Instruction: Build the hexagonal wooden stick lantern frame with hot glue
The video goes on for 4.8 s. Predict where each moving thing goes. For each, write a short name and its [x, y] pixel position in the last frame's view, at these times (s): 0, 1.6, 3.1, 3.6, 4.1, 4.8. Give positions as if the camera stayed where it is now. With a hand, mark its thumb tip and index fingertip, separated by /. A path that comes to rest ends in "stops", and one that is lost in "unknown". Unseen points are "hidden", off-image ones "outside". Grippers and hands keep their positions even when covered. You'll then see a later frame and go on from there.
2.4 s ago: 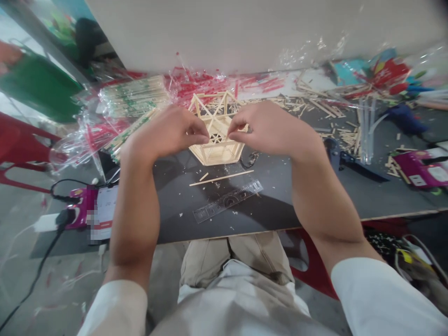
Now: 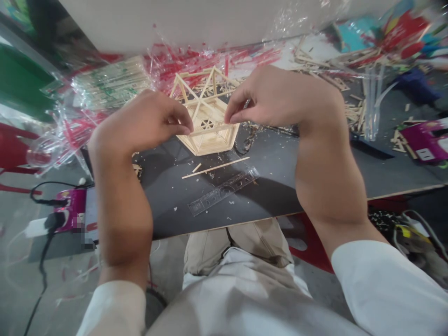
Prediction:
left hand: [191, 129]/[189, 134] [196, 134]/[200, 128] [197, 136]/[194, 139] [198, 135]/[195, 139] [197, 135]/[196, 137] [190, 118]/[189, 120]

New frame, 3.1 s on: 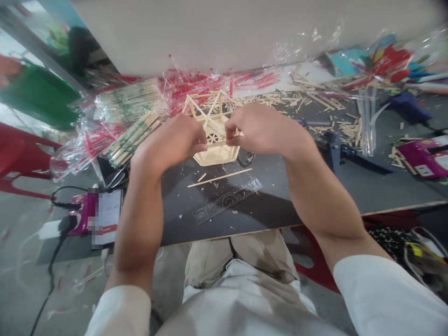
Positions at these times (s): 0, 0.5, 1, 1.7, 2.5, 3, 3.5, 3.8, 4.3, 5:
left hand: [205, 148]/[202, 151] [205, 147]/[203, 151] [205, 148]/[203, 149] [201, 134]/[198, 135] [197, 157]/[203, 130] [200, 141]/[195, 139] [195, 142]/[193, 133] [191, 140]/[191, 133] [189, 137]/[193, 134] [197, 179]/[192, 180]

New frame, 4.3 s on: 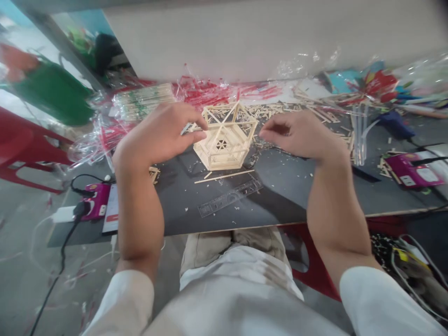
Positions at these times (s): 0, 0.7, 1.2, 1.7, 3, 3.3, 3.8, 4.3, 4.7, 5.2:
long thin wooden stick: [225, 176] [226, 173] [220, 172] [233, 168] [246, 149] [245, 149] [239, 151] [235, 151] [232, 153] [230, 153]
left hand: [206, 136]/[208, 134] [205, 177]/[200, 177] [196, 173]/[196, 174] [206, 169]/[203, 169] [213, 159]/[211, 153] stops
right hand: [262, 135]/[262, 140] [246, 175]/[249, 174] [244, 176]/[243, 174] [261, 169]/[263, 166] [272, 142]/[275, 144] [268, 145]/[273, 146] [259, 149]/[257, 151] [255, 150]/[245, 153] [251, 152]/[246, 154] [250, 152]/[248, 156]

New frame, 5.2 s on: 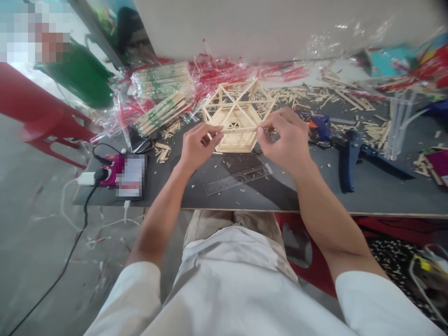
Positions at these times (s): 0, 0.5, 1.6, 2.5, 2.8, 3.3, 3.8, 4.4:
long thin wooden stick: [240, 130] [241, 128] [241, 129] [243, 137] [243, 150] [240, 151] stops
left hand: [221, 135]/[222, 132] [221, 133]/[222, 133] [221, 133]/[221, 134] [231, 146]/[230, 136] [237, 153]/[232, 156] [234, 158]/[230, 157] stops
right hand: [261, 130]/[259, 134] [263, 131]/[261, 132] [259, 130]/[255, 129] [260, 136]/[253, 138] [252, 149]/[246, 151] [243, 155]/[238, 156] stops

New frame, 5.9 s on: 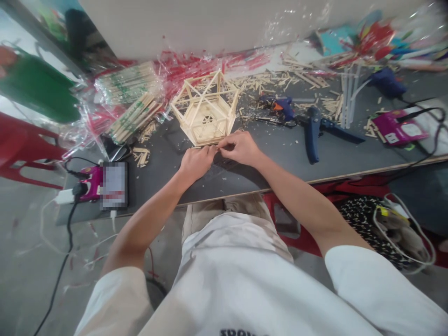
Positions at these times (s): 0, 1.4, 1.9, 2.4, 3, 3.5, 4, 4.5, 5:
long thin wooden stick: [216, 145] [216, 143] [218, 145] [225, 137] [230, 138] [227, 135] [227, 133] [230, 134] [232, 133]
blue-handled cutters: [321, 128] [321, 128] [321, 128] [321, 128] [320, 129] [327, 130] [252, 161] [233, 156] [227, 159]
left hand: [214, 152]/[211, 153] [211, 151]/[208, 151] [216, 150]/[210, 151] [211, 148]/[208, 149] [211, 147]/[208, 148] [209, 146]/[207, 147] [210, 145]/[210, 145] stops
right hand: [220, 150]/[216, 151] [219, 149]/[214, 150] [224, 138]/[220, 140] [272, 116]/[264, 128] [308, 142]/[340, 128] [323, 142]/[324, 147] [252, 175]/[252, 170] [230, 171]/[230, 163] [226, 177]/[227, 156]

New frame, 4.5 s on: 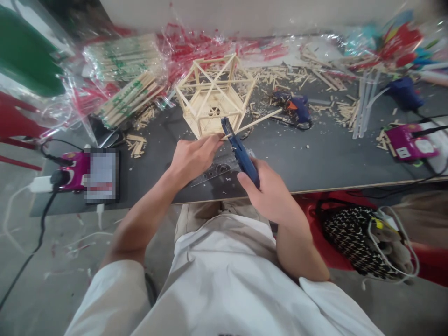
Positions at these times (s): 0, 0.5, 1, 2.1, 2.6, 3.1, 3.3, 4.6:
long thin wooden stick: [242, 130] [244, 130] [245, 130] [235, 165] [224, 171] [196, 123] [212, 108] [223, 113]
blue-handled cutters: [242, 156] [235, 159] [239, 158] [251, 180] [254, 178] [307, 148] [307, 150] [313, 152]
left hand: [219, 144]/[221, 139] [218, 144]/[219, 142] [220, 145]/[220, 143] [226, 177]/[224, 180] [220, 176]/[218, 178] [196, 131]/[198, 130] [206, 118]/[209, 114] [215, 113]/[209, 114]
right hand: [238, 173]/[237, 163] [232, 179]/[235, 155] [239, 178]/[235, 160] [254, 178]/[272, 207] [264, 180]/[277, 204] [306, 159]/[319, 153] [305, 157]/[322, 147] [236, 110]/[231, 112]

